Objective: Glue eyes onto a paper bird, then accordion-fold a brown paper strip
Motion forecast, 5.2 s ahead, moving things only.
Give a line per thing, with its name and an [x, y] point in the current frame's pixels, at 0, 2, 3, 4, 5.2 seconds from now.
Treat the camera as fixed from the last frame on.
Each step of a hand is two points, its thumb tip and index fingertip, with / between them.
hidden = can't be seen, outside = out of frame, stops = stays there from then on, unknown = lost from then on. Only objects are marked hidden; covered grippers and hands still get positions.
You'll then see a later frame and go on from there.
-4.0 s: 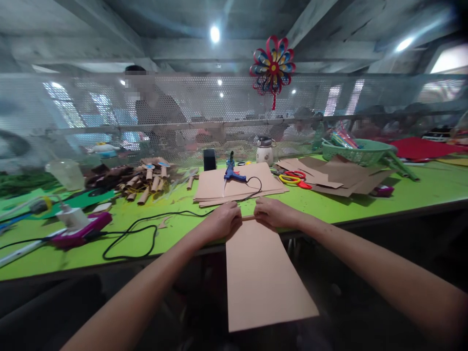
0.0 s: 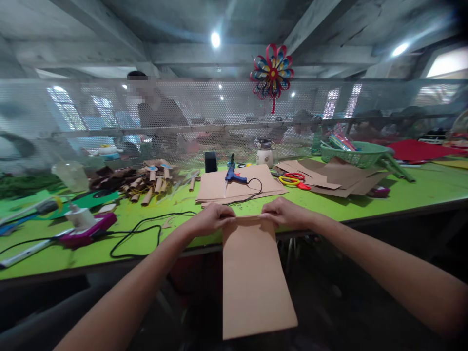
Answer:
brown paper strip: [254, 274] [255, 250] [261, 261] [259, 258] [258, 253]
right hand: [261, 217]/[266, 222] [264, 215]/[267, 223] [252, 217]/[254, 220] [263, 215]/[263, 218] [269, 216]/[269, 220]

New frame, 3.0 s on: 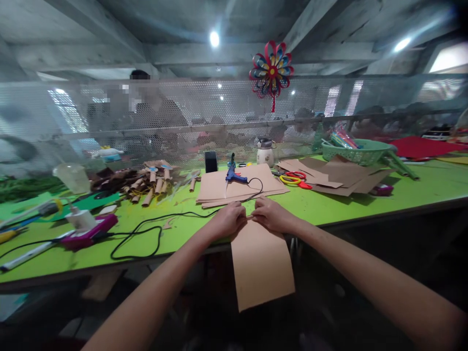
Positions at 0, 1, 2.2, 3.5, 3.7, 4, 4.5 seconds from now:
brown paper strip: [262, 261] [260, 258] [259, 253] [253, 249] [256, 243] [256, 252] [256, 268]
left hand: [245, 219]/[242, 221] [231, 222]/[235, 226] [258, 210]/[243, 217] [249, 226]/[248, 232] [250, 225]/[249, 230] [250, 226]/[249, 231] [235, 237]/[237, 242]
right hand: [253, 217]/[255, 219] [264, 215]/[264, 218] [270, 215]/[270, 220] [262, 224]/[260, 224] [260, 225]/[259, 227] [260, 225]/[259, 229] [260, 232]/[264, 237]

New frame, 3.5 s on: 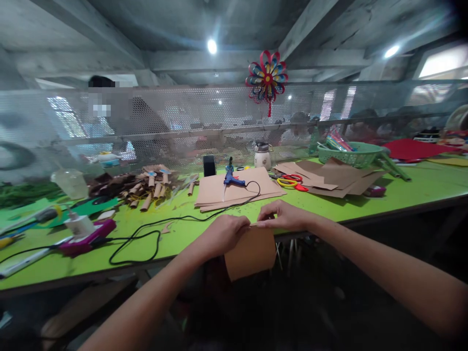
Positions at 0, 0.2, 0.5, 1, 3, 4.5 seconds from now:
brown paper strip: [251, 252] [253, 245] [253, 254] [253, 271] [268, 282] [257, 261]
left hand: [246, 229]/[246, 235] [247, 228]/[246, 233] [247, 229]/[246, 234] [233, 240]/[235, 245] [250, 218]/[253, 223] [240, 225]/[237, 227]
right hand: [259, 227]/[258, 227] [257, 227]/[256, 230] [257, 227]/[257, 231] [258, 235]/[261, 239] [266, 220]/[264, 224] [254, 221]/[254, 224]

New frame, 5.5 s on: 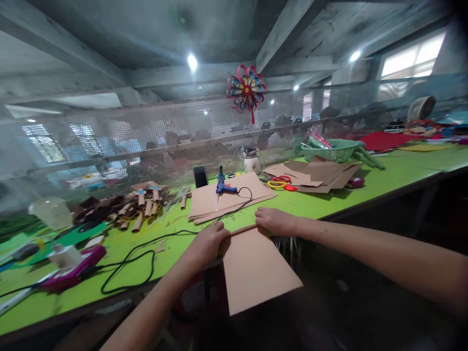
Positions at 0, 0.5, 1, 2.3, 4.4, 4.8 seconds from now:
brown paper strip: [256, 267] [257, 265] [267, 267] [257, 272] [262, 275] [252, 254]
left hand: [223, 239]/[229, 241] [239, 227]/[233, 235] [246, 224]/[236, 234] [238, 233]/[239, 237] unknown
right hand: [260, 226]/[261, 228] [260, 230]/[261, 229] [261, 223]/[262, 226] [249, 229]/[249, 229] [258, 233]/[256, 233] [244, 230]/[242, 231]

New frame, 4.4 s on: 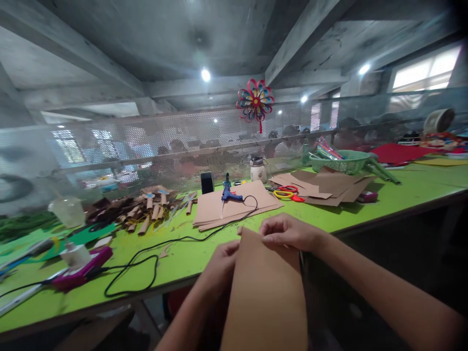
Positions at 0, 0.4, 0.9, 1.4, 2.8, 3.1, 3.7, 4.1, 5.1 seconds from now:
brown paper strip: [268, 291] [257, 266] [254, 281] [252, 279] [250, 280] [250, 280] [250, 280] [253, 282] [250, 256]
right hand: [264, 244]/[262, 245] [249, 240]/[247, 241] [250, 238]/[248, 238] [248, 239]/[248, 239] [257, 237]/[255, 240] [259, 240]/[258, 242] [263, 242]/[256, 242] [259, 241]/[256, 241] [248, 222]/[248, 224]

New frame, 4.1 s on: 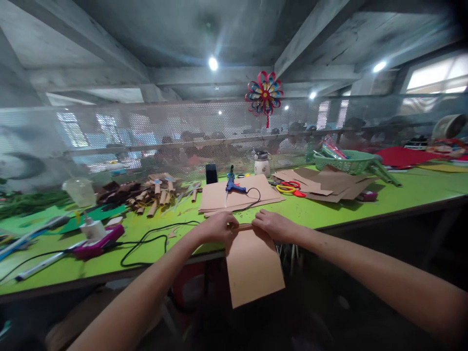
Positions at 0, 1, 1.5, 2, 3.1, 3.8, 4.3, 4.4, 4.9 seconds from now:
brown paper strip: [254, 264] [252, 241] [243, 227] [249, 226] [249, 237] [251, 233] [251, 231] [254, 231] [256, 227]
left hand: [234, 230]/[238, 231] [245, 210]/[244, 217] [243, 213]/[242, 221] [245, 214]/[246, 222] [247, 219]/[244, 226] [239, 218]/[238, 224] [235, 214]/[234, 221] [235, 213]/[234, 221] [237, 205]/[234, 215]
right hand: [261, 229]/[258, 229] [252, 212]/[251, 214] [249, 214]/[247, 218] [250, 213]/[255, 221] [249, 218]/[255, 224] [251, 214]/[258, 222] [255, 207]/[257, 215] [255, 206]/[260, 212] [258, 196]/[264, 203]

